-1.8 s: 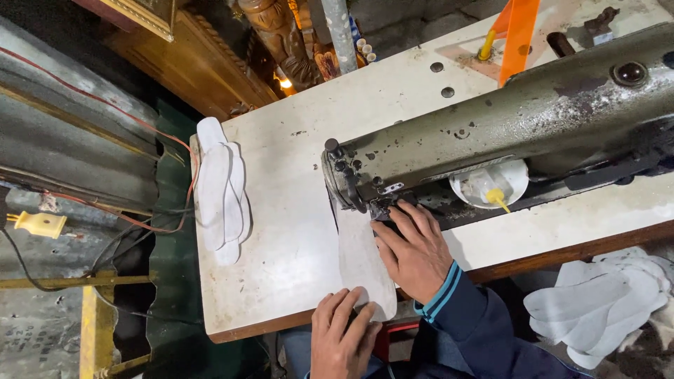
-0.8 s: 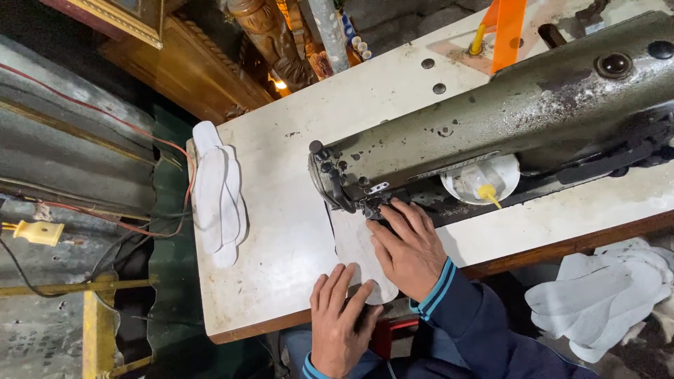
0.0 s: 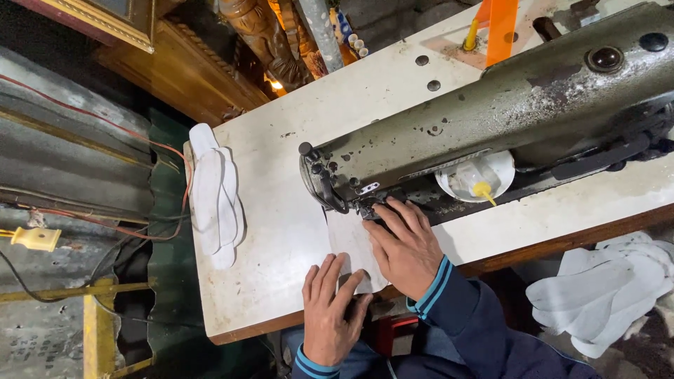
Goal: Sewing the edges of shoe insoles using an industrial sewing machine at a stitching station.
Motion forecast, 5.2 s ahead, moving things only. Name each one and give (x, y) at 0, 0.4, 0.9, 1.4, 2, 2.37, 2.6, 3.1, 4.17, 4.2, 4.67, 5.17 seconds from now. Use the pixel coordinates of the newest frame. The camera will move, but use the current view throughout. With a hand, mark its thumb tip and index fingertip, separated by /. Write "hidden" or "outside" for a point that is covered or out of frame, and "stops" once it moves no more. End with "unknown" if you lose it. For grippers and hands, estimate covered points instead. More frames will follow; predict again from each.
white fabric shoe insole: (351, 234) (350, 231) (349, 227) (348, 226) (350, 228) (350, 228) (349, 227) (348, 226) (348, 222) stops
left hand: (369, 294)/(362, 271) (367, 285)/(361, 266) (363, 278)/(356, 257) (357, 272)/(352, 251) (350, 263)/(344, 239) (346, 258)/(340, 234) (342, 252)/(338, 228) (341, 246)/(334, 221) (339, 236)/(331, 213) (339, 236)/(331, 213) (332, 236)/(325, 213) (342, 248)/(324, 216)
right hand: (373, 239)/(366, 223) (376, 240)/(367, 222) (377, 240)/(370, 223) (377, 239)/(372, 225) (375, 239)/(372, 227) (375, 239)/(370, 229) (375, 241)/(368, 229) (375, 240)/(367, 226) (374, 241)/(369, 232) (374, 241)/(369, 232) outside/(350, 357) unknown

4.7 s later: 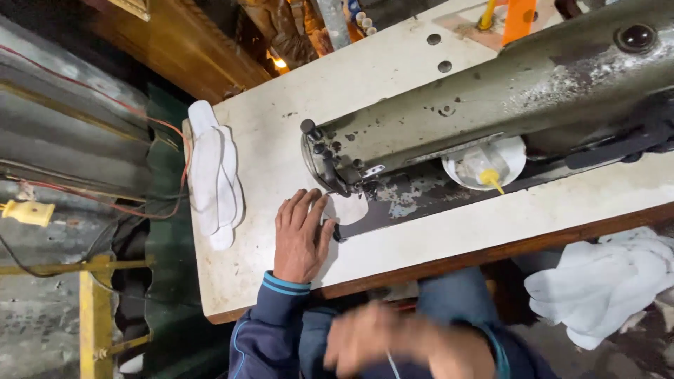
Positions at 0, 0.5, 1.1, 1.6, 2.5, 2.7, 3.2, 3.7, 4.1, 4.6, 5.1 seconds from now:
white fabric shoe insole: (345, 205) (347, 203) (337, 201) (319, 184) (306, 192) (305, 198) (314, 217) (326, 236) (331, 241) (344, 242) (346, 236)
left hand: (332, 221)/(326, 198) (342, 234)/(325, 201) (341, 229)/(326, 200) (341, 228)/(327, 198) (342, 236)/(325, 214) (342, 240)/(324, 214) (334, 248)/(309, 220) (340, 290)/(321, 272) (336, 294)/(326, 276) (355, 307)/(343, 282) (363, 301)/(350, 268)

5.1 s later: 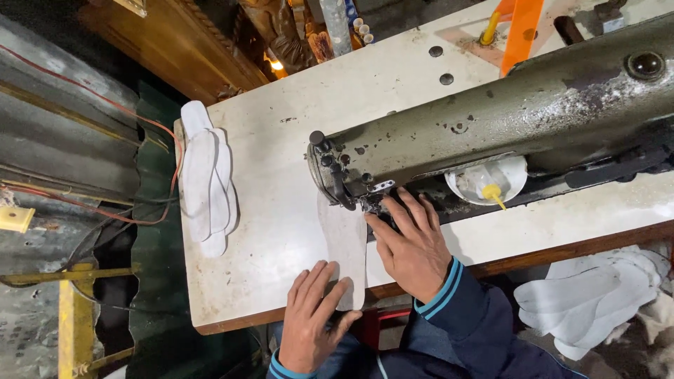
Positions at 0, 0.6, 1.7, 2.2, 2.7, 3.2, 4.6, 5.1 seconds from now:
white fabric shoe insole: (344, 245) (343, 239) (347, 230) (349, 226) stops
left hand: (360, 313)/(348, 279) (356, 304)/(345, 270) (364, 290)/(352, 257) (364, 287)/(346, 251) (363, 277)/(349, 246) (364, 269)/(350, 241) (363, 253)/(350, 225) (362, 251)/(344, 214)

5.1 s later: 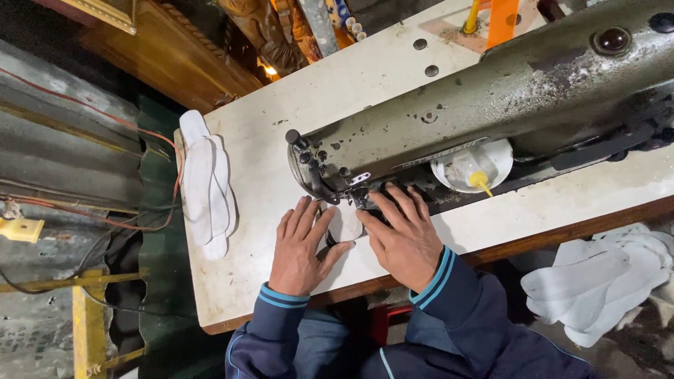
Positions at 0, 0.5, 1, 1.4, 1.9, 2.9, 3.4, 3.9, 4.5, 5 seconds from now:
white fabric shoe insole: (342, 218) (341, 215) (340, 212) (337, 209) (334, 208) (328, 203) (286, 168) (286, 196) (296, 213) (302, 219)
left hand: (353, 245)/(335, 210) (348, 237)/(332, 203) (346, 231)/(329, 200) (346, 227)/(327, 195) (346, 221)/(327, 183) (346, 213)/(323, 173) (336, 213)/(314, 184) (331, 222)/(312, 200) (321, 235)/(305, 209) (310, 237)/(295, 218)

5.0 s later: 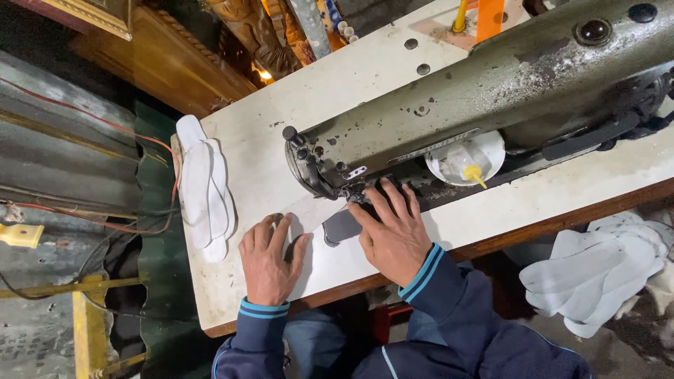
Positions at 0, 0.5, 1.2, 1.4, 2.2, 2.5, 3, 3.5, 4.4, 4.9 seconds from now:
white fabric shoe insole: (298, 218) (316, 248) (346, 252) (346, 249) (346, 235) (345, 233) (338, 225) (348, 224) (334, 220) (334, 214)
white fabric shoe insole: (570, 267) (570, 267) (570, 267) (570, 267) (570, 267) (570, 267) (570, 267) (570, 267) (570, 267) (502, 273)
left hand: (307, 236)/(291, 218) (321, 267)/(304, 246) (371, 315)/(347, 273) (376, 311)/(358, 267) (375, 299)/(360, 256) (373, 297)/(361, 256) (358, 290)/(353, 260) (367, 283)/(361, 253) (361, 274)/(352, 248) (356, 267)/(347, 240)
right hand: (370, 227)/(353, 209) (367, 227)/(352, 206) (367, 227)/(353, 207) (368, 226)/(354, 207) (370, 226)/(358, 208) (379, 237)/(371, 220) (490, 285)/(495, 265) (539, 314)/(564, 278) (656, 258)/(654, 245) unknown

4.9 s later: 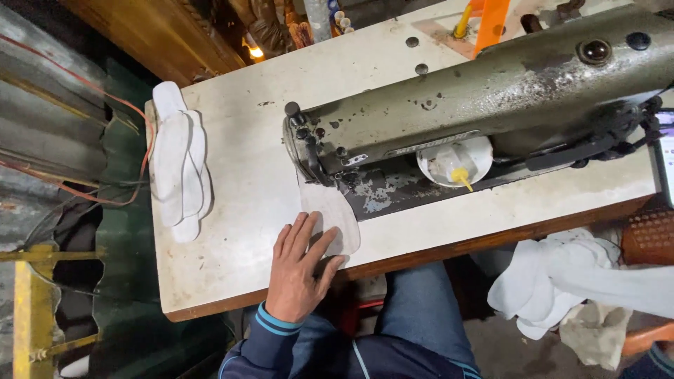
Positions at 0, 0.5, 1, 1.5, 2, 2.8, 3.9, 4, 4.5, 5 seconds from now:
white fabric shoe insole: (324, 203) (322, 202) (320, 201) (316, 199) (316, 197) (314, 193) (310, 187) (309, 186) (303, 183) (298, 169)
white fabric shoe insole: (484, 274) (375, 278) (358, 257) (353, 257) (364, 286) (355, 291) (342, 279) (342, 281) (336, 280) (332, 266)
left hand: (341, 259)/(335, 231) (332, 253)/(329, 225) (322, 265)/(341, 239) (337, 269)/(336, 232) (330, 243)/(321, 223) (316, 227)/(313, 206) (317, 228)/(318, 209) (318, 227)/(317, 208) (319, 225)/(311, 200) (318, 220)/(311, 194)

